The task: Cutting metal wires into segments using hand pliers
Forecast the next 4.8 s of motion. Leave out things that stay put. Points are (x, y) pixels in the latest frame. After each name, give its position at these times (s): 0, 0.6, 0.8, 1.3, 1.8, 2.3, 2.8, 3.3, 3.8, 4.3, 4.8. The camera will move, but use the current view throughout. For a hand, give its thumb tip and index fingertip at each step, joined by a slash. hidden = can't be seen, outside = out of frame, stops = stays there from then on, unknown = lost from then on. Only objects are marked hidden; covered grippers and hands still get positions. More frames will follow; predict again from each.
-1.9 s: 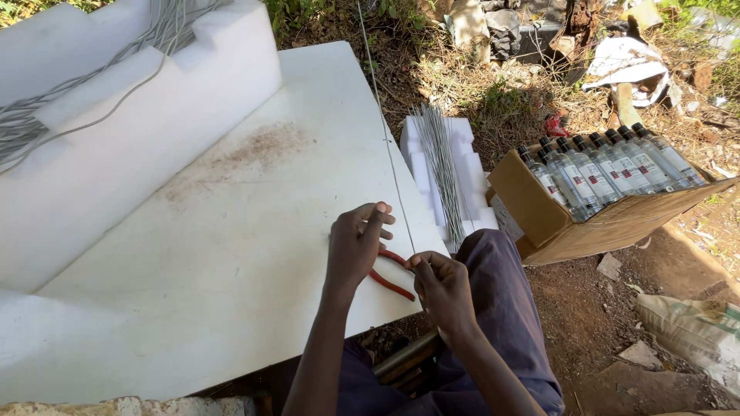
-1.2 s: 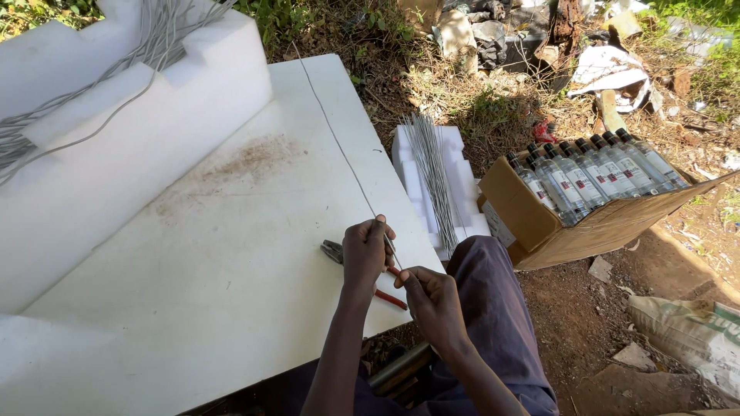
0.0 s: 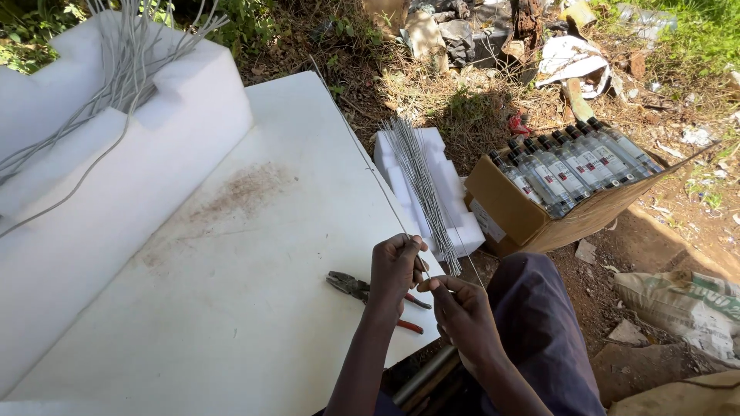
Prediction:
thin straight metal wire: (371, 169) (483, 183) (468, 185) (462, 187) (463, 193) (461, 193) (459, 196) (481, 233) stops
left hand: (419, 237)/(427, 253) (308, 206)/(309, 206) (303, 210)/(309, 206) (305, 211)/(310, 207) (305, 214)/(310, 210) (304, 215)/(311, 209) (302, 214)/(309, 209) (299, 213)/(306, 208) (357, 190)/(359, 178) (186, 121)/(175, 102) unknown
right hand: (431, 279)/(420, 295) (500, 264)/(487, 269) (487, 246)/(478, 251) (487, 263)/(476, 266) (488, 264)/(478, 268) (479, 259)/(471, 262) (484, 262)/(477, 263) (507, 234)/(501, 228) (714, 349)/(688, 337) (614, 267)/(599, 257) (572, 251)/(561, 239)

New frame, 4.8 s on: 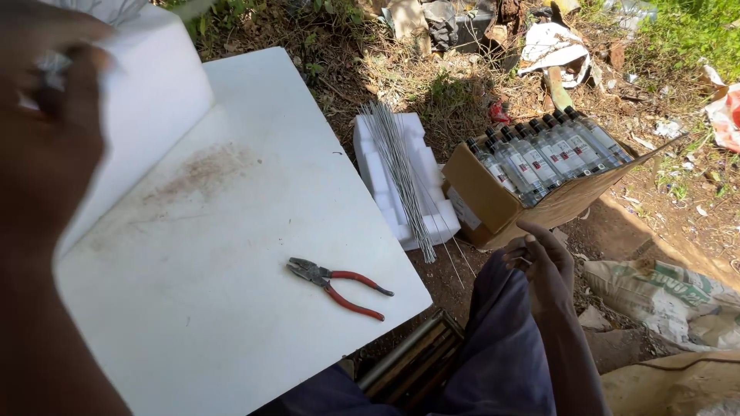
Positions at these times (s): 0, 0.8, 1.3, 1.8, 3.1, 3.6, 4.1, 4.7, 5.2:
long wavy metal wire: hidden (326, 161) (280, 183) (267, 189) (206, 138) (230, 129) (283, 104) (297, 123) (323, 156)
right hand: (530, 236)/(521, 224) (473, 261)/(458, 260) (461, 275)/(453, 281) (460, 270)/(445, 263) (423, 285)/(402, 282) (420, 288)/(398, 288) (417, 289)/(395, 280) (413, 280)/(391, 276) (401, 287)/(380, 293)

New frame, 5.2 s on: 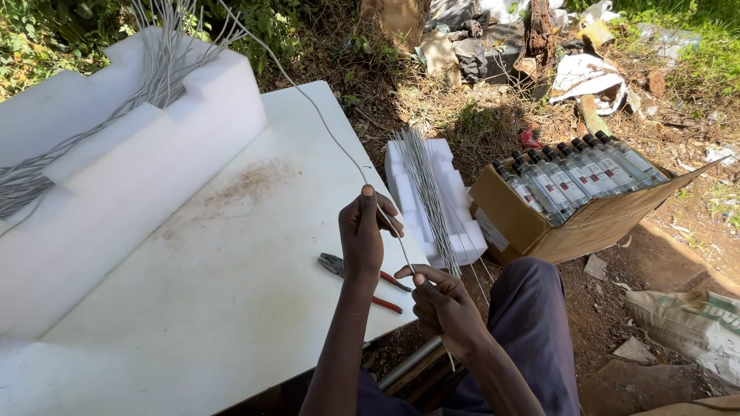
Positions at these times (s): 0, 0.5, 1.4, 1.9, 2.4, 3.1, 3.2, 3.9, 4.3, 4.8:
long wavy metal wire: (350, 157) (353, 161) (343, 162) (320, 143) (314, 132) (311, 124) (309, 126) (311, 118) (289, 114) (301, 116)
left hand: (365, 187)/(393, 216) (362, 178)/(382, 212) (348, 170)/(380, 198) (324, 150)/(357, 173) (317, 133)/(347, 151) (312, 127)/(345, 149) (311, 126)/(344, 150) (313, 120)/(343, 144) (293, 118)/(325, 140) (305, 117)/(333, 141)
right hand: (415, 275)/(396, 281) (408, 271)/(391, 282) (396, 266)/(382, 252) (376, 259)/(365, 275) (372, 217)/(378, 248) (373, 231)/(360, 251) (371, 234)/(359, 253) (380, 235)/(352, 249) (356, 249)/(346, 260) (351, 257)/(342, 273)

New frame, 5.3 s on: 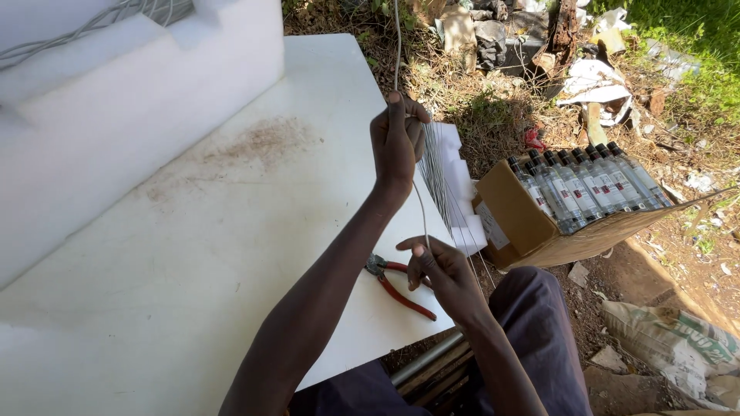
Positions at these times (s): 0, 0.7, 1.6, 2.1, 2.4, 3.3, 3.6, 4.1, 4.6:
long wavy metal wire: (395, 88) (446, 106) (388, 85) (393, 115) (395, 120) (456, 141) (452, 149) (451, 154) (438, 163)
left hand: (393, 91)/(427, 119) (441, 110)/(470, 147) (382, 84)/(418, 111) (382, 87)/(416, 115) (376, 93)/(411, 111) (451, 95)/(466, 147) (443, 103)/(462, 152) (436, 108)/(456, 151) (364, 93)/(389, 91)
right hand: (415, 246)/(396, 249) (437, 227)/(436, 267) (433, 216)/(420, 210) (430, 209)/(414, 203) (431, 212)/(420, 199) (478, 204)/(475, 188) (473, 205)/(475, 187) (469, 206)/(473, 188) (479, 214)/(464, 207)

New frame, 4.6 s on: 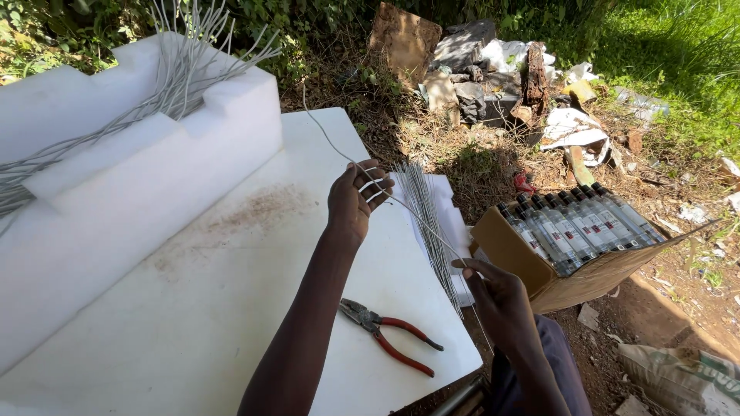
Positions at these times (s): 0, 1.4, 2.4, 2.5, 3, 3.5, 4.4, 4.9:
long wavy metal wire: (423, 224) (452, 243) (454, 250) (453, 250) (453, 249) (447, 260) (473, 243) (480, 249)
left hand: (353, 166)/(376, 164) (304, 153)/(308, 153) (312, 151)/(321, 136) (312, 151)/(320, 138) (301, 147)/(333, 142) (318, 151)/(345, 146) (402, 161)/(427, 164) (416, 166)/(437, 179)
right hand: (464, 271)/(451, 264) (552, 298)/(544, 287) (538, 307)/(533, 313) (537, 306)/(528, 309) (526, 304)/(512, 305) (502, 310)/(488, 314) (470, 236)/(459, 224) (475, 240)/(463, 237)

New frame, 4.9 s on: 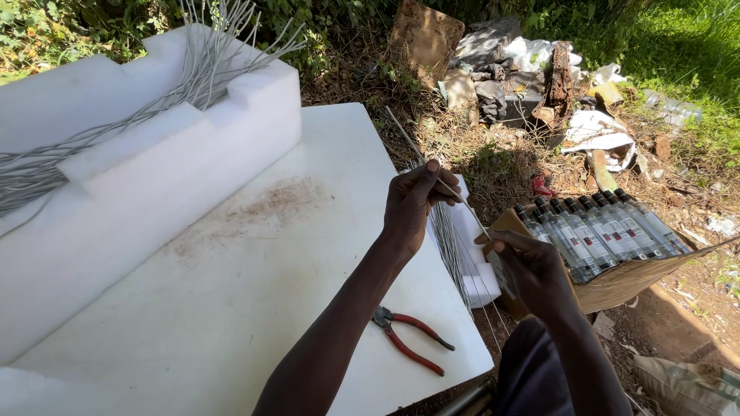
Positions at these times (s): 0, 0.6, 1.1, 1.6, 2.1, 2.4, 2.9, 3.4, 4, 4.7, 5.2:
long wavy metal wire: (497, 248) (513, 243) (514, 248) (510, 251) (482, 229) (480, 222) (482, 227) (479, 221) (477, 211) (461, 209) (438, 198)
left hand: (435, 162)/(456, 176) (462, 181)/(476, 184) (462, 188)/(476, 194) (458, 192)/(472, 199) (391, 154)/(412, 169) (360, 139)/(385, 147) (407, 151)/(430, 170) (406, 156)/(426, 169) (417, 152)/(435, 154) (453, 176)/(461, 180) (409, 149)/(418, 156)
right hand: (492, 239)/(480, 235) (489, 222)/(477, 215) (486, 228)/(474, 220) (481, 232)/(470, 221) (490, 242)/(485, 237) (520, 255)/(513, 246) (510, 252)/(505, 245) (513, 248)/(507, 246) (506, 233)/(501, 233) (495, 241)/(490, 236) (484, 259)/(470, 266)

